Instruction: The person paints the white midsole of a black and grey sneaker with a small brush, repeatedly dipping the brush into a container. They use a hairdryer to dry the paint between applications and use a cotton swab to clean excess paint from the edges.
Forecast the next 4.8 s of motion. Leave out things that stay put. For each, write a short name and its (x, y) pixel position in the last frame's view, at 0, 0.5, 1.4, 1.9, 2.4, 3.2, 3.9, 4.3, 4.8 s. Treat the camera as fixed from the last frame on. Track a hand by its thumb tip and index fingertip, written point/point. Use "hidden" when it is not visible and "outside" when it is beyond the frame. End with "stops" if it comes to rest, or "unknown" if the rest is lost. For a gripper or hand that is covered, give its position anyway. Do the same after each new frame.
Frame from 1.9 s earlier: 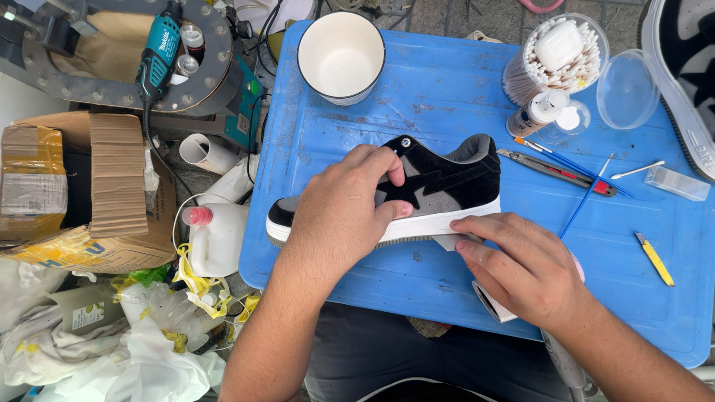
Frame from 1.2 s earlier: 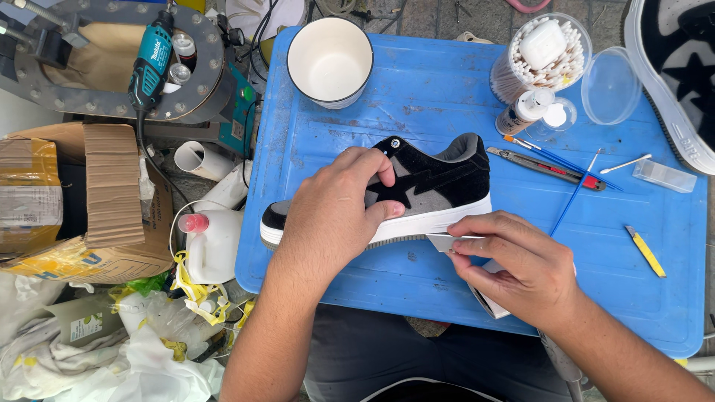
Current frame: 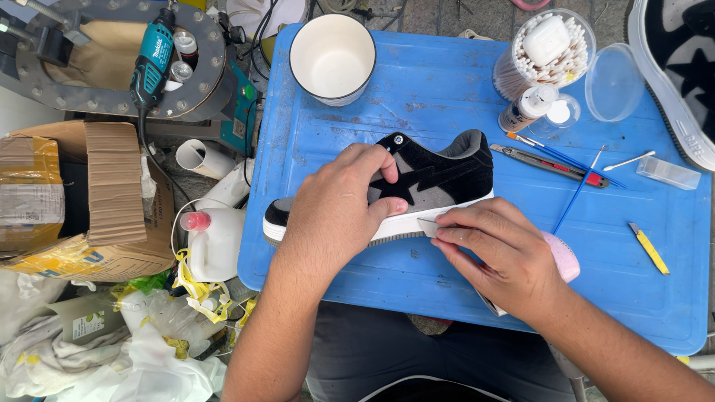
trapezoid metal utility blade: (430, 227) (431, 227) (432, 225) (431, 225) (431, 228) (430, 227) (432, 228) (571, 208) (601, 218)
right hand: (434, 246)/(440, 233) (433, 246)/(439, 233) (433, 243)/(440, 231) (435, 242)/(443, 234) (435, 244)/(440, 233) (433, 242)/(440, 231) (435, 246)/(443, 234) (574, 220)/(585, 217) (600, 225)/(603, 215)

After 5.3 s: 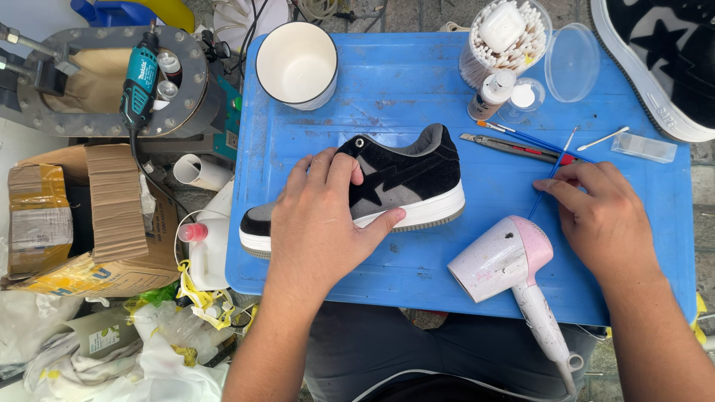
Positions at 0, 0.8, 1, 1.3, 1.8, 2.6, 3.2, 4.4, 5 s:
thin blue paintbrush with fine tip: (553, 173) (659, 184) (663, 159) (609, 108) (636, 125) (476, 251) (472, 247) stops
left hand: (399, 218)/(351, 183) (351, 249)/(355, 184) (358, 243)/(358, 181) (360, 252)/(354, 182) stops
right hand: (556, 197)/(542, 185) (637, 173)/(648, 177) (643, 147)/(634, 148) (592, 99)/(581, 110) (615, 114)/(601, 112) (446, 241)/(448, 229) (442, 241)/(444, 228) stops

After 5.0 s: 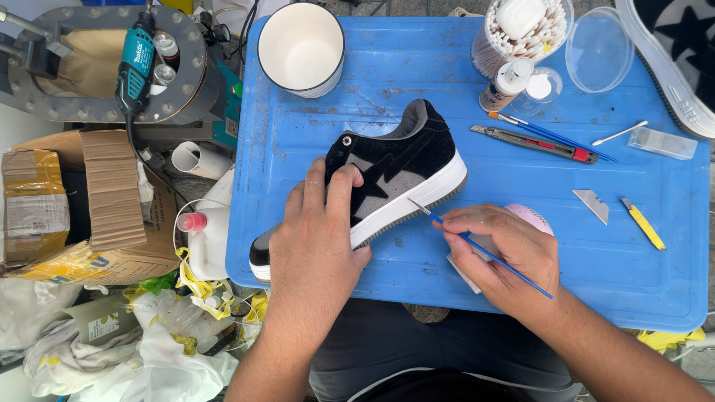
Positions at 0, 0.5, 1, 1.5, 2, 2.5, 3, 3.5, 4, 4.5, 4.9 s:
thin blue paintbrush with fine tip: (481, 248) (480, 250) (481, 248) (486, 247) (481, 247) (478, 249) (468, 255) (473, 252) (628, 224) (609, 206) (602, 210)
white and pink hair dryer: (517, 232) (517, 232) (517, 232) (517, 232) (517, 232) (517, 232) (517, 232) (517, 232) (517, 232) (517, 232) (509, 267)
left hand: (365, 248)/(355, 178) (364, 248)/(355, 179) (364, 248)/(355, 179) (362, 248)/(355, 180) (364, 248)/(356, 180) (364, 248)/(354, 180) (363, 248)/(354, 179) (363, 248)/(355, 180) (365, 249)/(355, 181) (380, 259)/(351, 178) (336, 220)/(351, 185)
right hand: (447, 240)/(450, 227) (448, 242)/(450, 229) (448, 239)/(450, 227) (453, 235)/(455, 223) (447, 238)/(450, 224) (445, 241)/(447, 229) (436, 248)/(435, 235) (440, 243)/(440, 231) (594, 201)/(599, 197) (636, 225)/(616, 201) (520, 318)/(541, 264)

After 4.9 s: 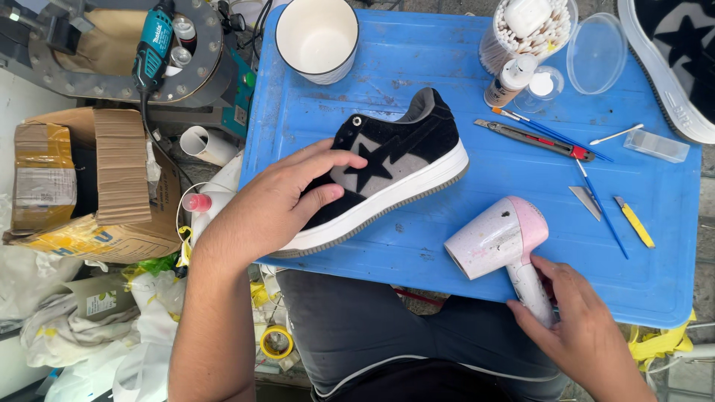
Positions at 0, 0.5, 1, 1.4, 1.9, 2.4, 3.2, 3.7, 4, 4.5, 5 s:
black and grey sneaker with white midsole: (363, 173) (366, 184) (371, 192) (326, 181) (322, 180) (311, 177) (309, 174) (317, 188) stops
white and pink hair dryer: (506, 243) (507, 246) (541, 221) (518, 205) (520, 211) (520, 211) (520, 211) (528, 209) (523, 207) (502, 201) (521, 193)
left hand: (344, 195)/(360, 163) (353, 204)/(366, 173) (354, 227)/(367, 198) (335, 226)/(330, 195) (331, 220)/(321, 183) (319, 215)/(309, 176) (300, 208)/(288, 169) (296, 220)/(294, 183) (297, 217)/(297, 179) (301, 214)/(301, 177) (304, 212)/(302, 173)
right hand: (514, 308)/(537, 257) (537, 296)/(536, 254) (542, 286)/(566, 231) (533, 268)/(556, 226) (366, 303)/(357, 267) (332, 307)/(312, 273) (518, 275)/(569, 247) (520, 275)/(561, 229) (531, 269)/(558, 227) (517, 267)/(536, 217) (508, 248)/(537, 213)

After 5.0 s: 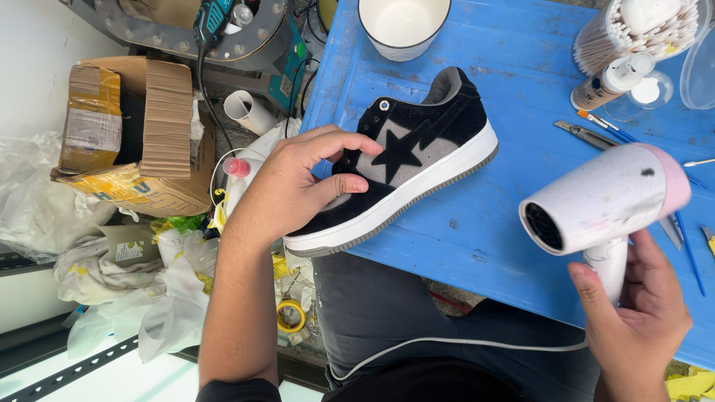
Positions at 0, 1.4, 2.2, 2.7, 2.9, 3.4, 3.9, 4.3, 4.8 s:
black and grey sneaker with white midsole: (393, 163) (403, 163) (408, 162) (427, 187) (438, 194) (429, 200) (440, 198) (435, 181) (433, 177)
thin blue paintbrush with fine tip: (688, 246) (688, 246) (688, 246) (688, 246) (688, 246) (688, 246) (670, 205) outside outside
white and pink hair dryer: (607, 208) (539, 234) (611, 212) (566, 247) (549, 253) (591, 256) (600, 258) stops
left hand: (371, 189)/(377, 147) (381, 192)/(386, 151) (381, 193)/(389, 153) (399, 225)/(407, 182) (411, 236)/(419, 202) (417, 261)/(411, 247) (439, 250)/(415, 213) (430, 206)/(402, 175) (425, 200)/(401, 160)
right hand: (576, 264)/(617, 233) (507, 292)/(556, 254) (586, 280)/(604, 242) (574, 296)/(600, 255) (571, 309)/(584, 254) (598, 315)/(616, 265) (671, 219)/(685, 210) outside outside/(697, 97)

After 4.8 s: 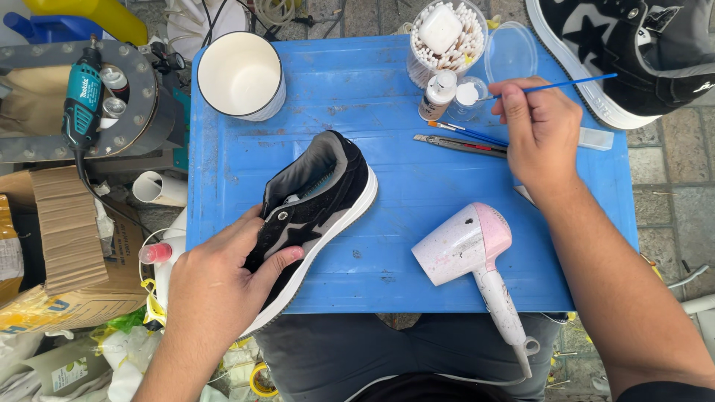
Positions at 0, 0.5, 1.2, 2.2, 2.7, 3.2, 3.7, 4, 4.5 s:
black and grey sneaker with white midsole: (304, 227) (294, 225) (291, 218) (278, 214) (280, 220) stops
thin blue paintbrush with fine tip: (547, 87) (573, 94) (544, 98) (398, 287) (376, 285) stops
left hand: (301, 251)/(271, 221) (289, 239)/(272, 207) (287, 229)/(272, 198) (274, 226)/(267, 206) (279, 233)/(269, 213) stops
right hand: (509, 86)/(497, 92) (527, 88)/(510, 96) (511, 97)/(504, 96) (375, 276)/(378, 269) (344, 276)/(347, 269) (339, 278)/(341, 271) (337, 279)/(339, 272) (336, 279)/(339, 272) (340, 275)/(342, 268)

